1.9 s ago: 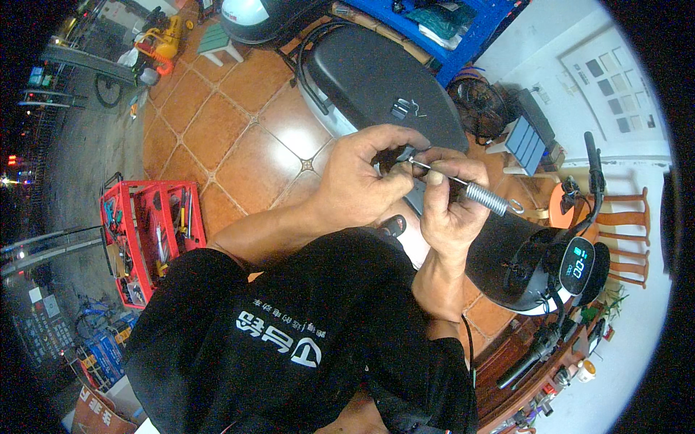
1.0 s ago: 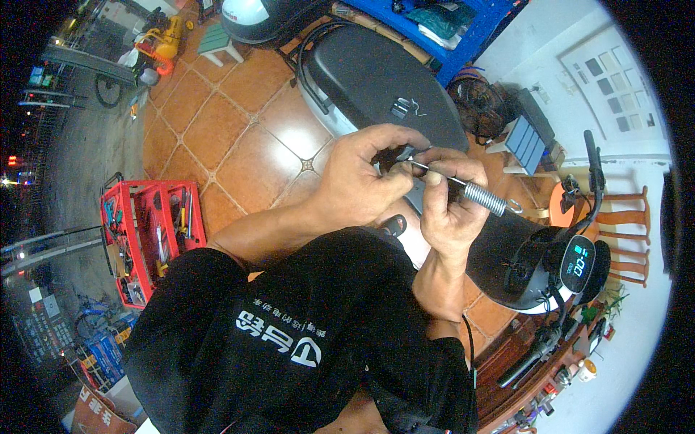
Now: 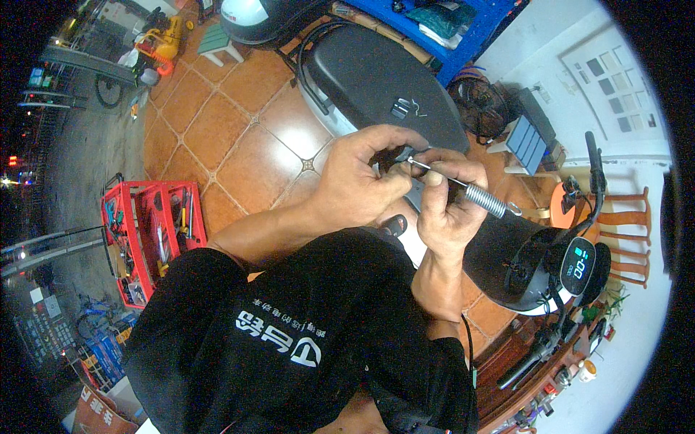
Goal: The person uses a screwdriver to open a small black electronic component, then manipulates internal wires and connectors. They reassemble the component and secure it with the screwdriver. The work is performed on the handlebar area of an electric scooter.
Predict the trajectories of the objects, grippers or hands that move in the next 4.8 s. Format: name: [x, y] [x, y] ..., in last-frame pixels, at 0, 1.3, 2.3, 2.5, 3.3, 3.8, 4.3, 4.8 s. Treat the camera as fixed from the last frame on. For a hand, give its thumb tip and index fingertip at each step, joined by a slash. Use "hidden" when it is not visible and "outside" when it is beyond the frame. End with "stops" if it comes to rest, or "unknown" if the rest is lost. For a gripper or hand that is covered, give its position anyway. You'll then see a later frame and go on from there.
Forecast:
metal spring with long straight end: [477, 195] [475, 193] [473, 204] [475, 204] [472, 196] [474, 197] [478, 200] [469, 218]

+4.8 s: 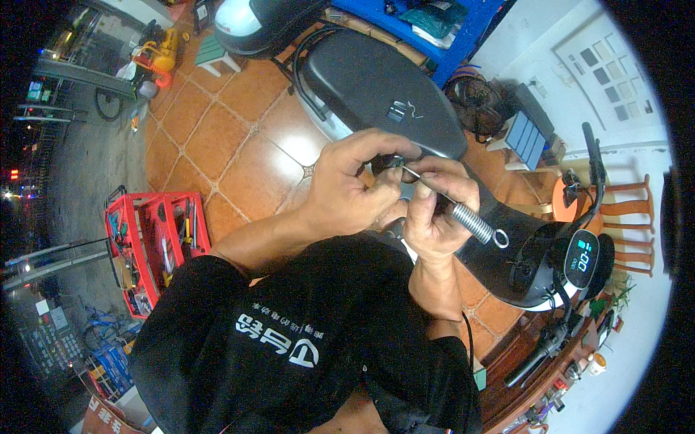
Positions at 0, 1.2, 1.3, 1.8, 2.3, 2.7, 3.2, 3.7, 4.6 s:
metal spring with long straight end: [465, 216] [463, 216] [463, 216] [460, 216] [461, 210] [464, 205] [470, 203] [480, 203] [489, 209]
small black switch component: [393, 162] [391, 161] [390, 161] [388, 159] [390, 154] [391, 153] [394, 153] [396, 165] [402, 182]
left hand: [389, 176]/[407, 150] [391, 176]/[408, 150] [389, 176]/[407, 151] [387, 175]/[404, 149] [389, 170]/[405, 145] [389, 168]/[407, 143] [395, 170]/[410, 144] [397, 174]/[410, 151] [414, 197]/[420, 173]
right hand: [417, 180]/[428, 178] [417, 181]/[426, 179] [416, 181]/[426, 180] [414, 180]/[423, 177] [415, 174]/[424, 173] [417, 171]/[427, 169] [423, 171]/[432, 170] [427, 179]/[438, 174] [437, 193]/[447, 188]

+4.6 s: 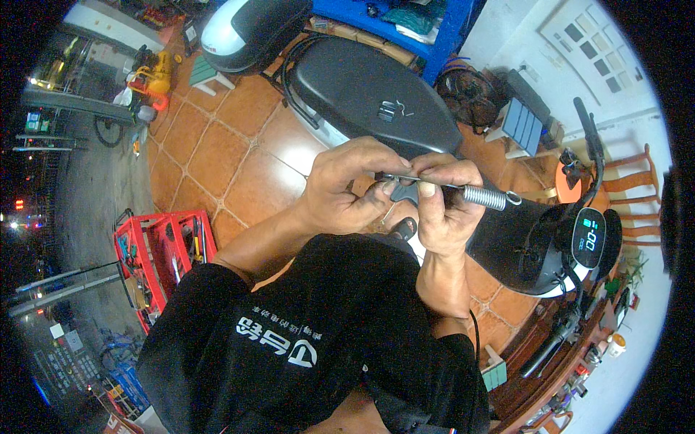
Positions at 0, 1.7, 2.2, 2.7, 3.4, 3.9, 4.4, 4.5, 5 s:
metal spring with long straight end: [476, 194] [504, 201] [555, 215] [595, 264] [595, 254] [572, 193] [543, 134] [527, 128] [365, 87]
small black switch component: [384, 177] [414, 182] [469, 190] [546, 217] [549, 205] [511, 156] [474, 106] [455, 92] [315, 90]
left hand: [398, 190]/[401, 166] [428, 193]/[432, 171] [479, 195]/[487, 178] [545, 219]/[557, 209] [547, 217]/[557, 191] [511, 174]/[514, 142] [472, 124]/[478, 96] [453, 106]/[457, 82] [315, 93]/[314, 85]
right hand: [420, 183]/[430, 178] [450, 186]/[459, 183] [510, 198]/[516, 198] [565, 237]/[570, 236] [569, 232]/[572, 233] [541, 179]/[544, 179] [504, 125]/[512, 125] [490, 122]/[498, 119] [360, 109]/[365, 110]

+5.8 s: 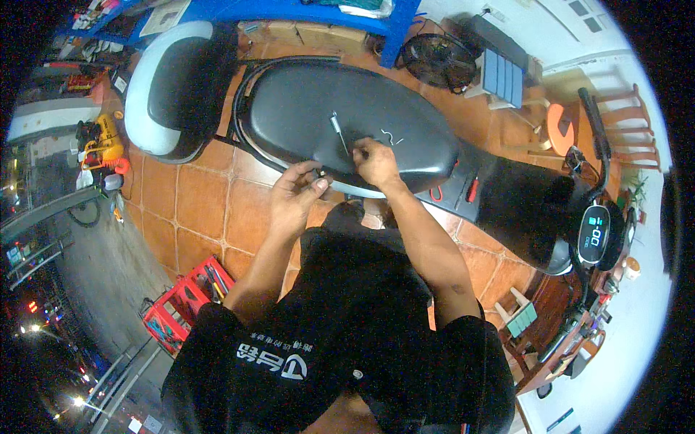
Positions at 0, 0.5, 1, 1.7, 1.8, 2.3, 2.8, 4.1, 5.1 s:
small black switch component: [317, 174] [459, 187] [558, 232] [575, 227] [577, 225] [581, 219] [581, 219] [560, 187] [556, 195]
left hand: [323, 181]/[319, 163] [450, 199]/[461, 172] [555, 232]/[564, 218] [574, 224]/[580, 221] [576, 222]/[582, 218] [580, 218]/[585, 212] [580, 218]/[584, 211] [559, 183]/[560, 178] [554, 145]/[556, 153]
right hand: [355, 152]/[356, 146] [452, 210]/[473, 188] [549, 240]/[568, 233] [565, 230]/[580, 230] [567, 228]/[582, 229] [568, 221]/[584, 227] [571, 224]/[586, 229] [554, 191]/[561, 191] [555, 199]/[559, 199]

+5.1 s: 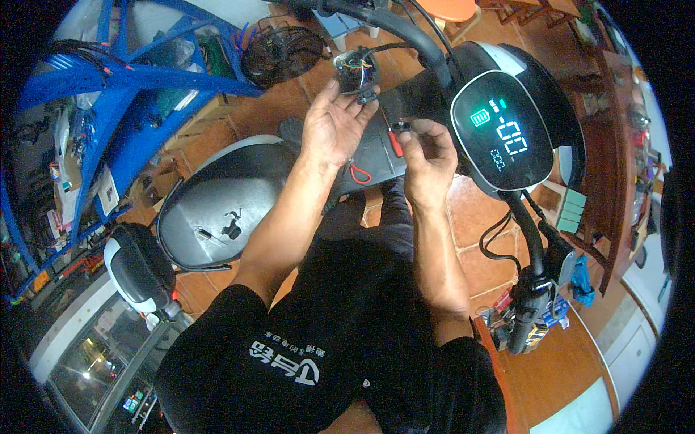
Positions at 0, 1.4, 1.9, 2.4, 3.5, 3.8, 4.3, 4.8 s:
small black switch component: [401, 127] [393, 111] [398, 112] [396, 108] [379, 97] stops
black switch housing with colored wires: [355, 72] [357, 90] [357, 87] [356, 84] [353, 73] stops
left hand: [329, 80]/[356, 75] [345, 87]/[369, 82] [347, 87]/[373, 82] [349, 84]/[372, 79] [355, 85]/[374, 83] [357, 85]/[372, 82] [352, 86]/[372, 80] [357, 84]/[368, 80]
right hand: [401, 134]/[411, 126] [407, 119]/[405, 105] [411, 124]/[410, 108] [398, 120]/[412, 99] [385, 112]/[396, 101] [384, 109]/[395, 98] [384, 109]/[391, 98] [391, 108]/[400, 98]

